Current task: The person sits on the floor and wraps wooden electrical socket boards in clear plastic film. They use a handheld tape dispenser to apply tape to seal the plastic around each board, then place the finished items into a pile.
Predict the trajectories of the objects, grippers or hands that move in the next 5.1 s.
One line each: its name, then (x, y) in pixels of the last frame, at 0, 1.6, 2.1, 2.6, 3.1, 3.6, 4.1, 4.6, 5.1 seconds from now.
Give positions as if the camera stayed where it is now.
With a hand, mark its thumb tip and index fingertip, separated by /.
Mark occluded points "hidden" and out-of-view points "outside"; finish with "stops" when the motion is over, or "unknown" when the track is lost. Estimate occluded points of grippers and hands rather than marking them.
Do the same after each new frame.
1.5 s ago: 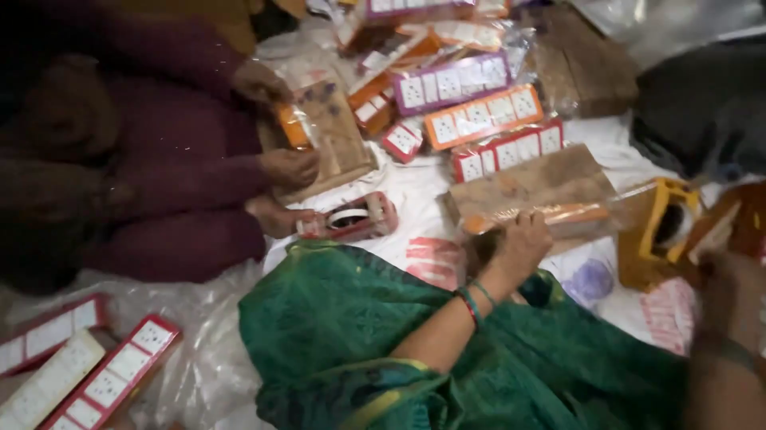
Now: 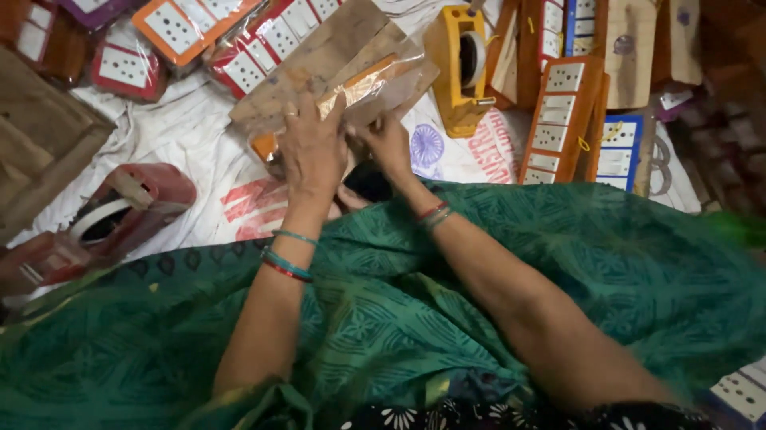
orange socket board in clear plastic: (349, 98) (352, 84) (378, 64) (375, 65) (376, 63) (374, 62) (383, 55) (377, 65) (353, 95)
left hand: (335, 131)/(340, 94) (315, 139)/(319, 109) (323, 119)/(325, 111) (322, 121)/(325, 109) (322, 119)/(326, 107) (331, 122)/(334, 103) (337, 113)/(339, 90) (338, 117)/(343, 81) (287, 119)/(281, 103)
right hand: (347, 124)/(372, 119) (379, 79)/(365, 33) (490, 35)/(494, 35) (497, 59)/(498, 63) (461, 93)/(469, 92) (453, 83)/(452, 91) (352, 81)/(362, 76) (350, 118)/(375, 109) (438, 81)/(444, 76)

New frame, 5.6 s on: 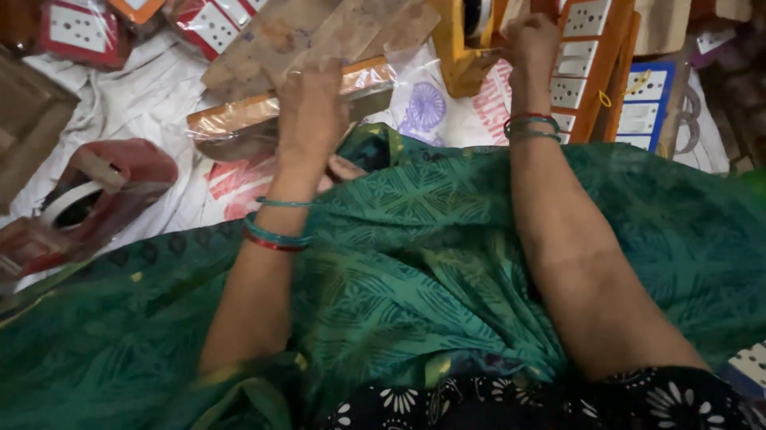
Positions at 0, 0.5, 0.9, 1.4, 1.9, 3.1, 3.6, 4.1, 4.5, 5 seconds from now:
orange socket board in clear plastic: (293, 110) (288, 107) (285, 102) (287, 106) (288, 100) (348, 20) (300, 31) (302, 26) (305, 36) (309, 50)
left hand: (340, 101)/(334, 68) (336, 105)/(317, 50) (332, 94)/(305, 33) (333, 88)/(312, 9) (334, 84)/(340, 26) (325, 54)/(293, 4) (301, 0)/outside (342, 13)/outside (265, 1)/outside (262, 12)/outside
right hand: (505, 18)/(505, 14) (498, 8)/(498, 13) (448, 87)/(454, 86) (349, 28)/(353, 34) (355, 70)/(378, 64) outside (305, 32)/outside (315, 24)/outside outside outside

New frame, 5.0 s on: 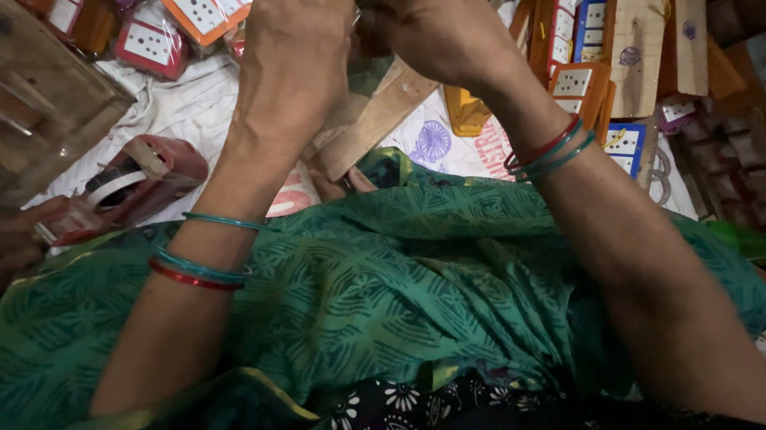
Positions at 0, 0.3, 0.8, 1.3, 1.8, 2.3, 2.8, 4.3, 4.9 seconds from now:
orange socket board in clear plastic: (361, 74) (347, 56) (333, 68) (326, 76) (324, 61) (332, 46) (343, 54) stops
left hand: (331, 41)/(338, 26) (331, 32)/(326, 20) (210, 29)/outside (339, 129)/(301, 93) (336, 87)/(272, 33) (320, 87)/(281, 6) (376, 56)/(326, 10) (342, 51)/outside (284, 46)/(301, 11)
right hand: (361, 16)/(350, 13) (346, 12)/(359, 8) outside (335, 97)/(338, 63) (329, 71)/(362, 11) (361, 52)/(333, 7) (366, 65)/(374, 12) (364, 74)/(365, 11) (374, 58)/(348, 15)

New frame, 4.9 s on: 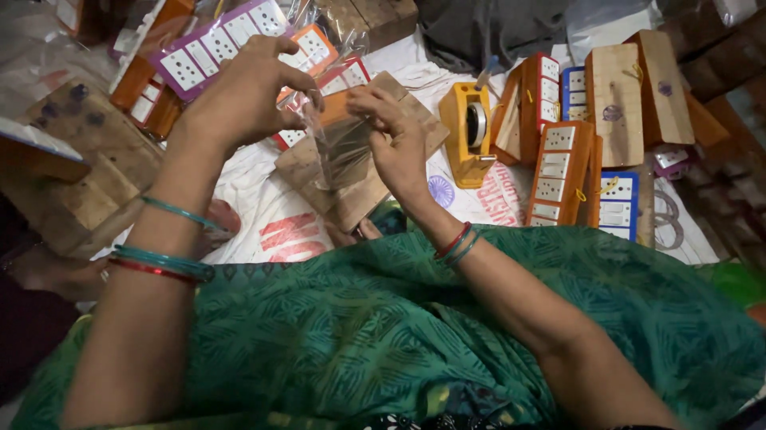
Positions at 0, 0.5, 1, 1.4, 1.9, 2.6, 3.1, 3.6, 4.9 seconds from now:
orange socket board in clear plastic: (343, 134) (340, 137) (329, 148) (323, 143) (331, 149) (336, 135) (346, 134) (349, 133) (345, 143)
left hand: (302, 129)/(316, 103) (326, 121)/(325, 109) (336, 114)/(334, 107) (328, 120)/(323, 109) (343, 108)/(348, 94) (318, 138)/(335, 110) (346, 108)/(336, 98) (338, 109)/(328, 107) (339, 121)/(304, 66)
right hand: (375, 133)/(352, 104) (349, 161)/(333, 128) (361, 151)/(358, 139) (355, 137)/(351, 130) (342, 113)/(355, 44) (351, 96)/(355, 80) (357, 104)/(357, 91) (349, 114)/(350, 90) (355, 115)/(347, 112)

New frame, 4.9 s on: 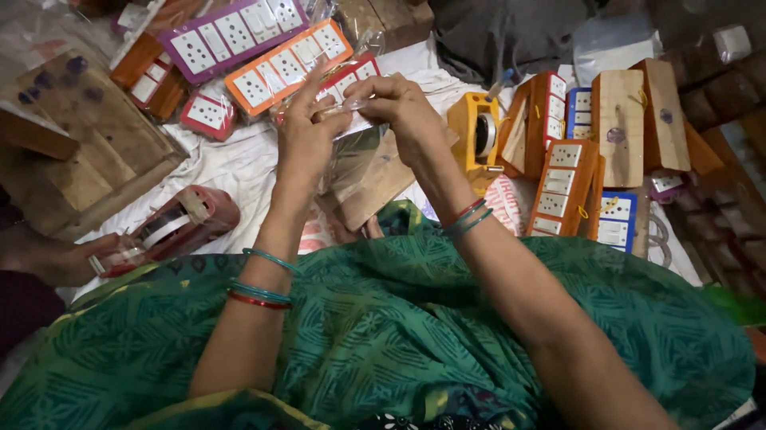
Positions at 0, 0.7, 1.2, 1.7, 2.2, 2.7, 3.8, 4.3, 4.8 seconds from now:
orange socket board in clear plastic: (353, 137) (357, 148) (345, 143) (348, 135) (343, 137) (339, 125) (350, 130) (350, 127) (351, 134)
left hand: (350, 115)/(319, 54) (346, 130)/(342, 113) (317, 146)/(325, 134) (331, 131)/(331, 124) (321, 131)/(319, 127) (349, 126)/(342, 124) (352, 130)/(342, 89) (357, 151)/(332, 88) (326, 145)/(349, 71)
right hand: (365, 110)/(358, 106) (372, 136)/(348, 121) (532, 110)/(530, 109) (486, 147)/(485, 150) (461, 187)/(469, 193) (386, 86)/(381, 90) (377, 152)/(382, 145) (510, 146)/(507, 145) (498, 151)/(500, 155)

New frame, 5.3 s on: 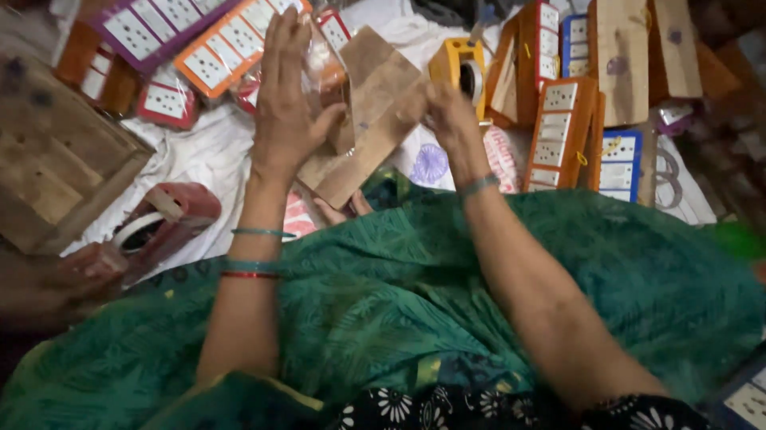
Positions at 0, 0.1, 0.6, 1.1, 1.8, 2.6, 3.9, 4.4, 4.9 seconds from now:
orange socket board in clear plastic: (328, 90) (333, 87) (335, 84) (338, 85) (357, 101) (321, 90) (314, 80) (329, 81) (306, 88)
left hand: (344, 108)/(304, 23) (352, 118)/(312, 24) (375, 142)/(316, 18) (366, 92)/(324, 32) (391, 137)/(348, 40) (343, 99)/(311, 43) (310, 89)/(242, 33) (320, 74)/(323, 39) (312, 81)/(297, 42)
right hand: (429, 86)/(427, 86) (421, 46)/(419, 43) (396, 58)/(369, 76) (351, 86)/(352, 75) (353, 43)/(362, 33) (492, 88)/(492, 87) (392, 20)/(387, 25) (342, 68)/(362, 53) (317, 129)/(337, 116)

